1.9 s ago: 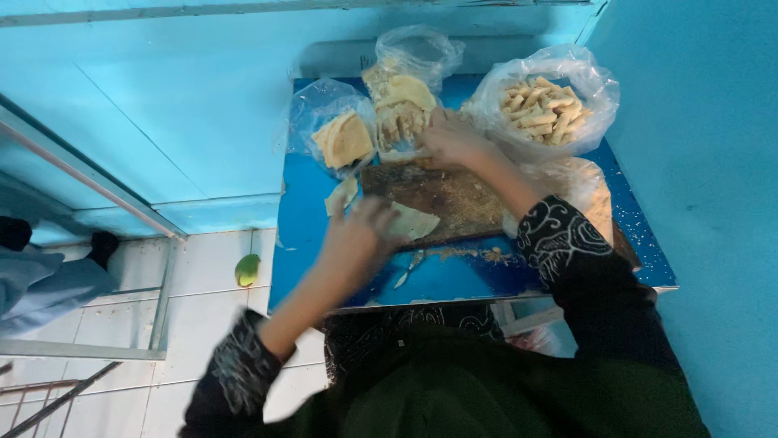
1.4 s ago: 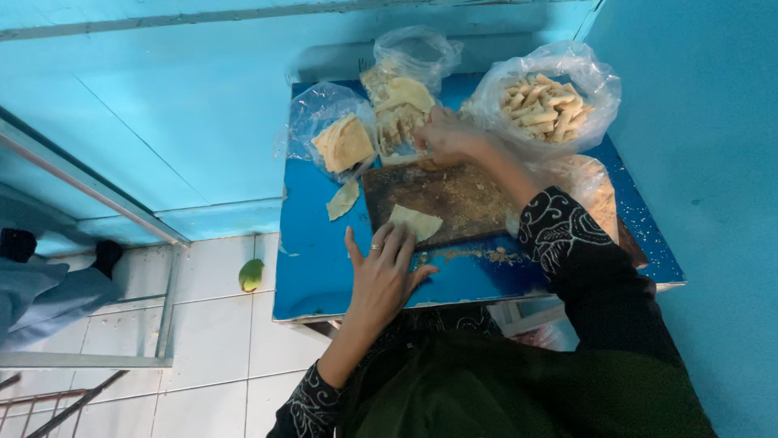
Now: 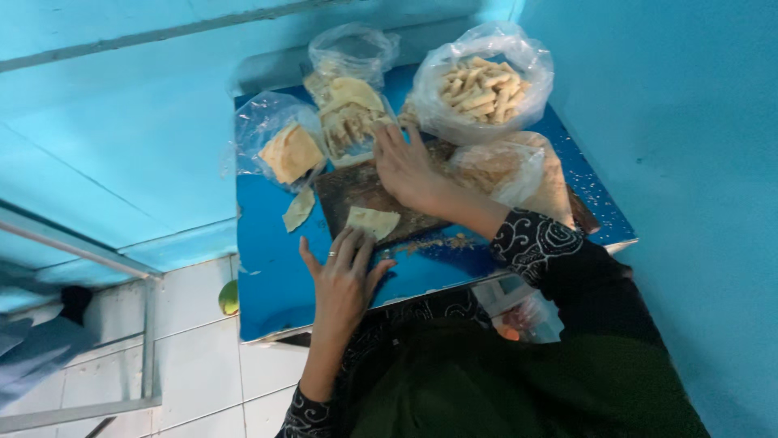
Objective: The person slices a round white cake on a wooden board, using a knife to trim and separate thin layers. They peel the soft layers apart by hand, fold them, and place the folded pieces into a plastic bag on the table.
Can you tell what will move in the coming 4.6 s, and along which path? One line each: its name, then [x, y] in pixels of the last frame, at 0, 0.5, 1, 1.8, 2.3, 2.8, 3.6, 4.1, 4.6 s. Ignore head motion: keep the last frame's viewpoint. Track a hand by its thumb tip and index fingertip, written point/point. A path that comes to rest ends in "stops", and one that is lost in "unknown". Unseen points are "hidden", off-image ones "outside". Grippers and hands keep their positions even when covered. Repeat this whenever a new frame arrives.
left hand: [391, 262]/[370, 238] [363, 253]/[350, 242] [342, 260]/[328, 253] [350, 260]/[334, 249] [351, 260]/[334, 251] [348, 258]/[333, 250] [353, 243]/[340, 244] [353, 234]/[343, 230] [356, 234]/[343, 234]
right hand: [386, 167]/[378, 144] [498, 196]/[481, 160] [571, 182]/[580, 153] [545, 178]/[556, 166] [564, 188]/[582, 187] [576, 217]/[553, 179] [509, 205]/[482, 168] [444, 181]/[449, 163] [374, 227]/[364, 209]

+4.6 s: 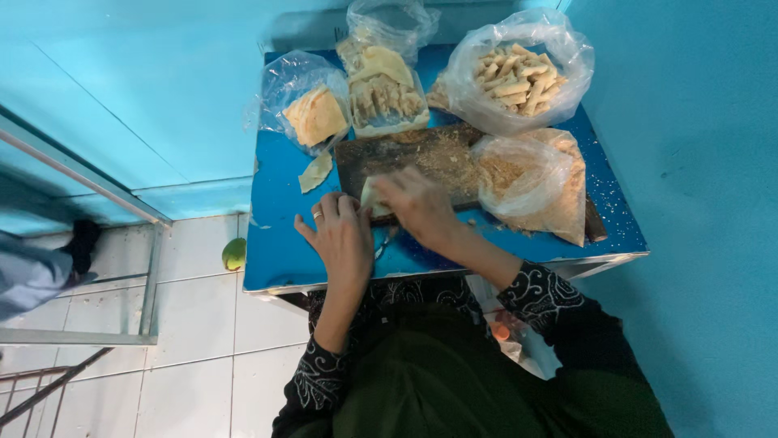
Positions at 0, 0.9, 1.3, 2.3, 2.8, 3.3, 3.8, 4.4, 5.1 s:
thin pale pastry wrapper: [374, 197] [388, 192] [390, 194] [381, 193] stops
left hand: [366, 207]/[354, 206] [378, 200]/[379, 186] [383, 196]/[387, 175] [374, 215]/[375, 208] [371, 224]/[379, 200] [378, 229]/[379, 217] [376, 219]/[378, 210] [382, 215]/[373, 209] [381, 211]/[379, 202]
right hand: [386, 203]/[379, 184] [400, 191]/[403, 176] [411, 185]/[403, 171] [397, 198]/[390, 192] [410, 203]/[395, 193] [407, 215]/[394, 196] [398, 222]/[395, 203] [392, 206]/[398, 198] [395, 203]/[398, 194]

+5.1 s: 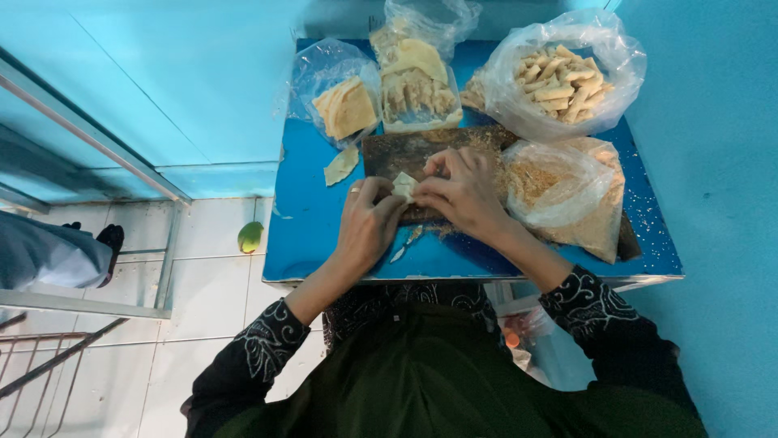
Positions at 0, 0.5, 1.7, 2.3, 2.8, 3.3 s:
left hand: [402, 209]/[401, 200] [396, 214]/[405, 196] [396, 195]/[394, 183] [398, 196]/[397, 188] [400, 201]/[396, 196] [393, 192]/[393, 183]

